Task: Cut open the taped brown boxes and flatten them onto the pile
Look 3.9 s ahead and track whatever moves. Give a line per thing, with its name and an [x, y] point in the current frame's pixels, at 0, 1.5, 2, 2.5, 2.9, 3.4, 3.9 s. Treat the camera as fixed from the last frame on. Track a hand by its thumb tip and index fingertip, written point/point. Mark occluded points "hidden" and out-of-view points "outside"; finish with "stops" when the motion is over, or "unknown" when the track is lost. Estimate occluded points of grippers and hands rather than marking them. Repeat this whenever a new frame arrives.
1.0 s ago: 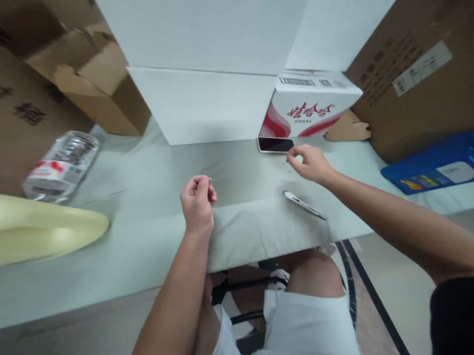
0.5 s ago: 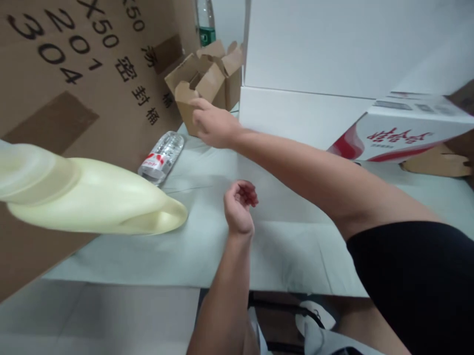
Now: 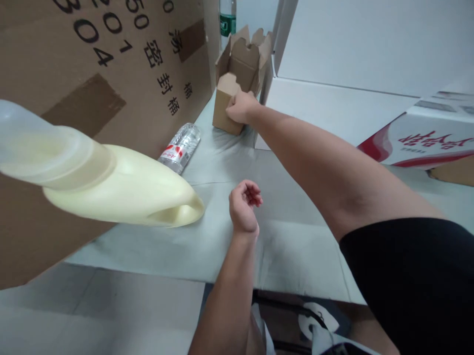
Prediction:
small brown cardboard box: [233, 101] [367, 230] [360, 230] [317, 170] [332, 158] [352, 169] [375, 200]
left hand: [243, 185]/[253, 194] [345, 195]/[325, 180] [336, 189]/[336, 188] [281, 161]/[283, 156] [270, 162]/[279, 173] [295, 181]/[300, 197] unknown
right hand: [226, 111]/[228, 110] [422, 282]/[423, 254] [430, 285]/[402, 249] [400, 263]/[386, 231] [386, 241]/[365, 194] [407, 254]/[392, 221] [397, 260]/[400, 233]

